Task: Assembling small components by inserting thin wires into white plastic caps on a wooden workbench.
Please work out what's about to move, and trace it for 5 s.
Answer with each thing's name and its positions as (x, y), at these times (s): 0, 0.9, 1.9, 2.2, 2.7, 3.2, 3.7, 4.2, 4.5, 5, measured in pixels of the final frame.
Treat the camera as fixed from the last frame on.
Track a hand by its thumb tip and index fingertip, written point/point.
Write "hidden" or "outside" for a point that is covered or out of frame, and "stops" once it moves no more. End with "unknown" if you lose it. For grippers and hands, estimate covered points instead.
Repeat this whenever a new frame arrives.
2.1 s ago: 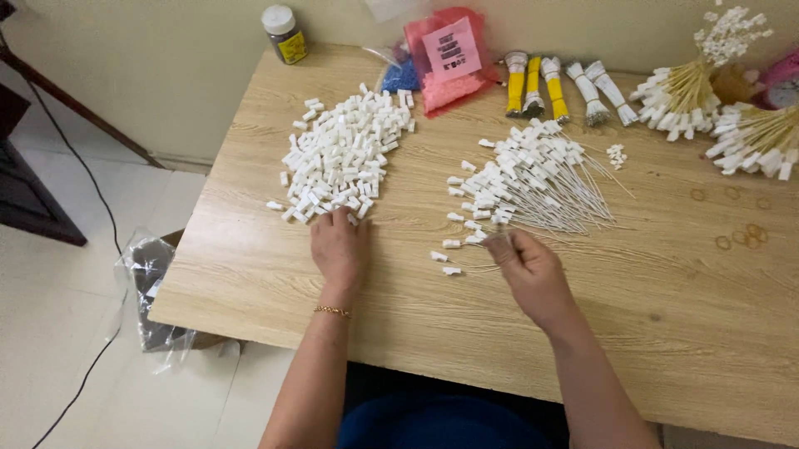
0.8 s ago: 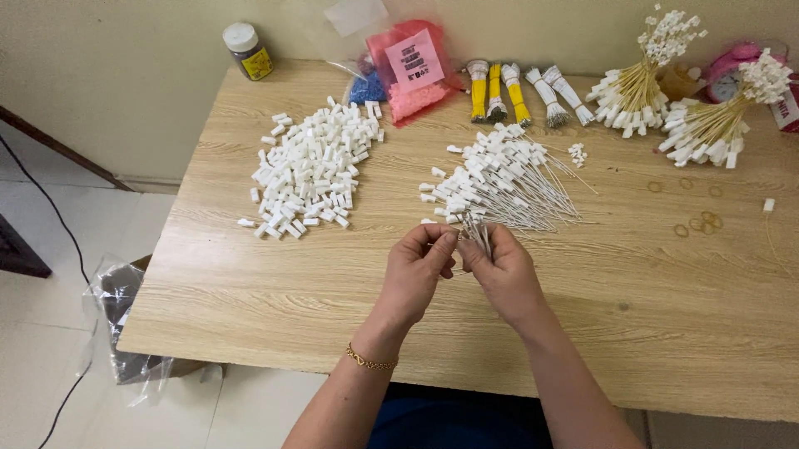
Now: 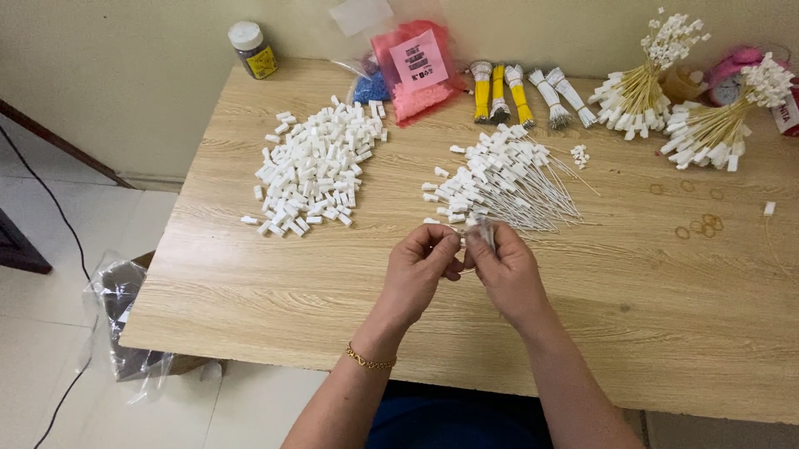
bundle of thin wires: (486, 234) (482, 248) (478, 248) (465, 249) (469, 237) (479, 230) (492, 227) (476, 237) (468, 244) (484, 237)
left hand: (454, 238)/(454, 239) (431, 226)/(438, 226) (435, 226)/(436, 238) (440, 229)/(432, 242) (439, 229)/(424, 224) (347, 220)/(338, 212) (339, 223)/(339, 217) (439, 234)/(436, 223) (451, 234)/(449, 231) (450, 232)/(450, 233)
right hand: (470, 235)/(466, 241) (461, 254)/(465, 260) (465, 248)/(465, 256) (456, 253)/(457, 256) (465, 246)/(468, 252) (466, 229)/(462, 230) (478, 230)/(473, 222) (464, 240)/(459, 243) (458, 248)/(451, 247) (457, 242)/(461, 239)

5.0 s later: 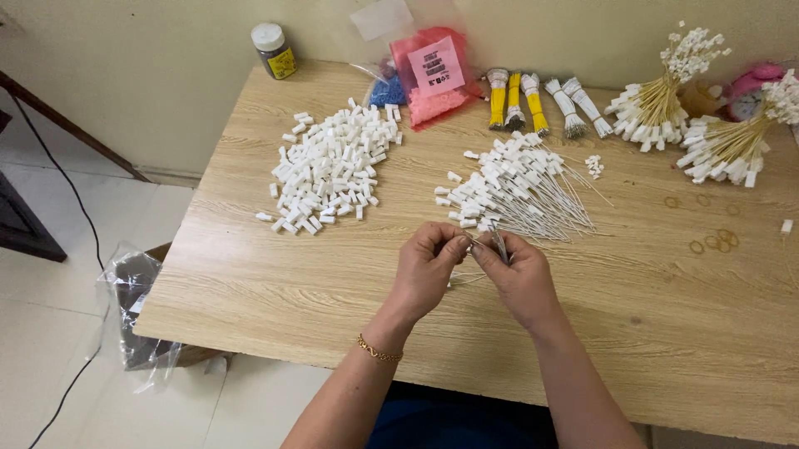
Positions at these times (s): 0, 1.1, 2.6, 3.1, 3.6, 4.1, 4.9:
bundle of thin wires: (498, 243) (503, 244) (490, 248) (499, 246) (559, 229) (498, 244) (494, 253)
left hand: (464, 237)/(465, 238) (449, 238)/(453, 226) (458, 231)/(459, 243) (462, 232)/(460, 243) (393, 223)/(384, 215) (358, 224)/(357, 221) (448, 236)/(448, 220)
right hand: (472, 247)/(476, 244) (484, 247)/(487, 253) (478, 245)/(480, 253) (492, 241)/(482, 249) (543, 227)/(542, 229) (478, 245)/(478, 242) (474, 255)/(471, 253)

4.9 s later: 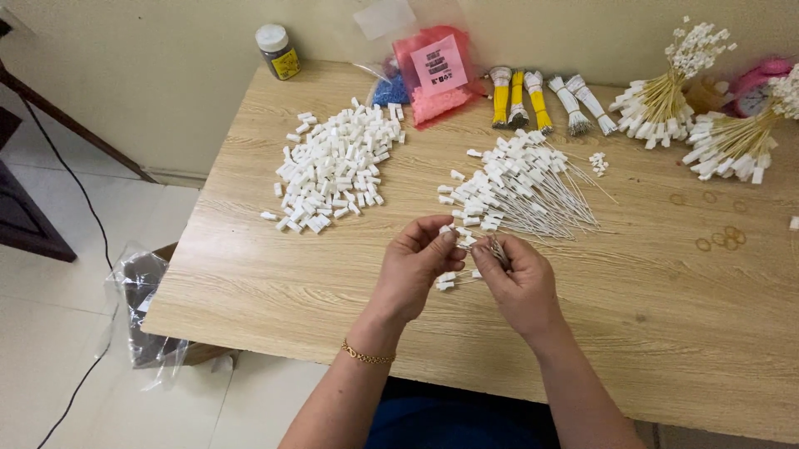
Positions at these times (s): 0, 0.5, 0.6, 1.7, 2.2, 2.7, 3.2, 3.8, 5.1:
bundle of thin wires: (497, 252) (497, 255) (497, 255) (489, 255) (494, 254) (487, 257) (517, 234) (501, 228) (503, 250)
left hand: (451, 235)/(451, 220) (441, 228)/(445, 231) (444, 229)/(447, 231) (450, 231)/(449, 233) (447, 226)/(447, 231) (460, 231)/(457, 237) (455, 233)/(441, 223) (375, 192)/(372, 184) (445, 241)/(450, 228)
right hand: (477, 254)/(475, 253) (481, 254)/(478, 259) (479, 258)/(474, 263) (477, 253)/(478, 251) (480, 254)/(480, 252) (479, 256)/(477, 254) (507, 230)/(498, 235) (483, 232)/(482, 237) (482, 253)/(486, 256)

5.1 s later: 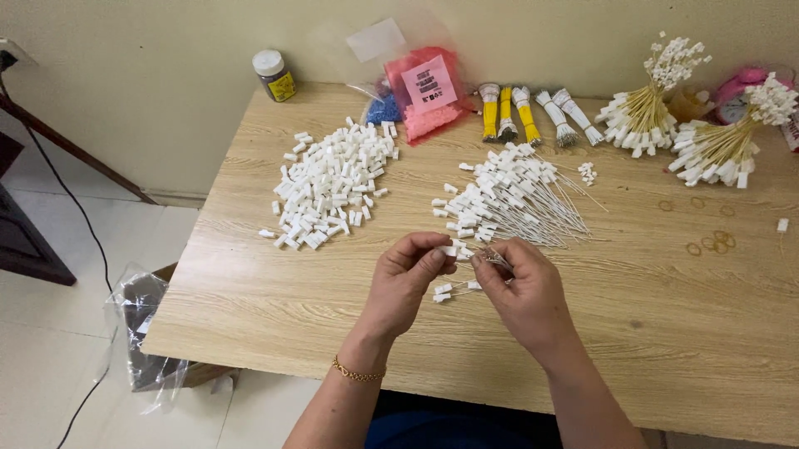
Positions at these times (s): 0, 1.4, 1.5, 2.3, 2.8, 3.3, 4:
bundle of thin wires: (496, 258) (484, 256) (478, 255) (488, 233) (476, 250) (481, 256) (491, 263)
white plastic cap: (449, 251) (464, 259) (459, 259) hidden hidden hidden hidden
left hand: (439, 251)/(444, 238) (455, 262)/(459, 251) (451, 260)/(455, 250) (367, 217)/(365, 215) (456, 248)/(457, 237) (456, 252)/(458, 249) (452, 254)/(448, 238)
right hand: (475, 261)/(479, 264) (472, 255)/(479, 266) (469, 262)/(474, 270) (484, 240)/(475, 238) (471, 250)/(472, 268) (475, 260)/(470, 264) (471, 263)/(471, 256)

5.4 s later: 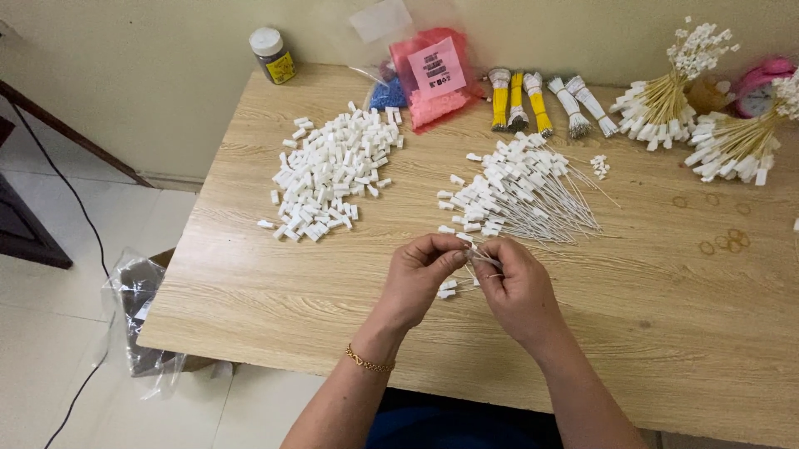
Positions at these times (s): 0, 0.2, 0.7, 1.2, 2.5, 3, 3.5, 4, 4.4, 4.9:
bundle of thin wires: (484, 259) (484, 258) (490, 247) (511, 222) (490, 266) (493, 266) (492, 263) (501, 267) stops
left hand: (464, 252)/(464, 245) (465, 253)/(465, 246) (418, 199)/(410, 183) (380, 188)/(383, 185) (462, 257)/(465, 255) (472, 258)/(471, 257) (475, 263)/(474, 258) (471, 263)/(472, 261) (457, 265)/(467, 247) (456, 264)/(464, 253)
right hand: (475, 259)/(478, 262) (474, 261)/(476, 263) (480, 248)/(482, 257) (505, 228)/(498, 226) (481, 269)/(479, 267) (488, 271)/(483, 266) (491, 270)/(487, 264) (486, 272)/(483, 268) (491, 270)/(490, 265) (491, 272)/(492, 264)

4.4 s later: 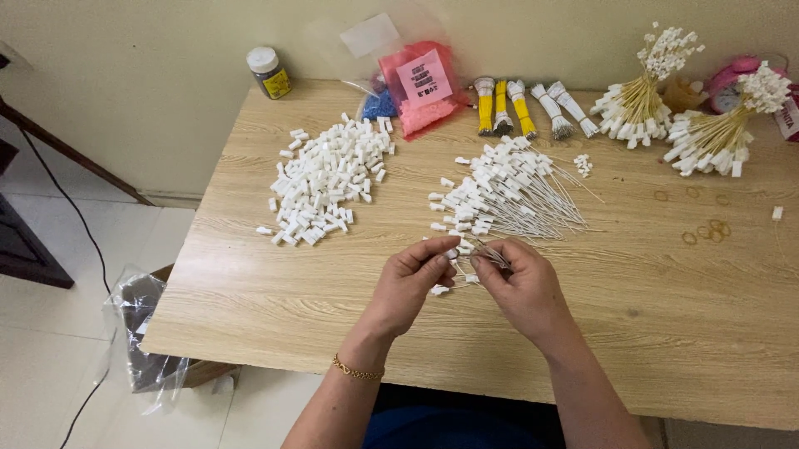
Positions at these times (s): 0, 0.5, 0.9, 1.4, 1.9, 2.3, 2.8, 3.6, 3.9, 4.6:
bundle of thin wires: (492, 254) (490, 256) (487, 258) (491, 254) (481, 258) (478, 247) (487, 227) (478, 239) (477, 247) (494, 244)
left hand: (446, 258)/(455, 242) (445, 257)/(452, 246) (445, 254)/(455, 248) (442, 250)/(454, 245) (456, 258)/(460, 256) (414, 221)/(409, 215) (382, 191)/(371, 177) (434, 234)/(436, 222) (456, 244)/(452, 234) (455, 249)/(452, 239)
right hand: (477, 261)/(476, 256) (476, 261)/(477, 254) (473, 263)/(475, 256) (474, 256)/(472, 258) (471, 265)/(485, 276) (468, 249)/(470, 259) (484, 230)/(475, 231) (473, 238)/(467, 241) (467, 243)/(461, 244) (479, 248)/(476, 252)

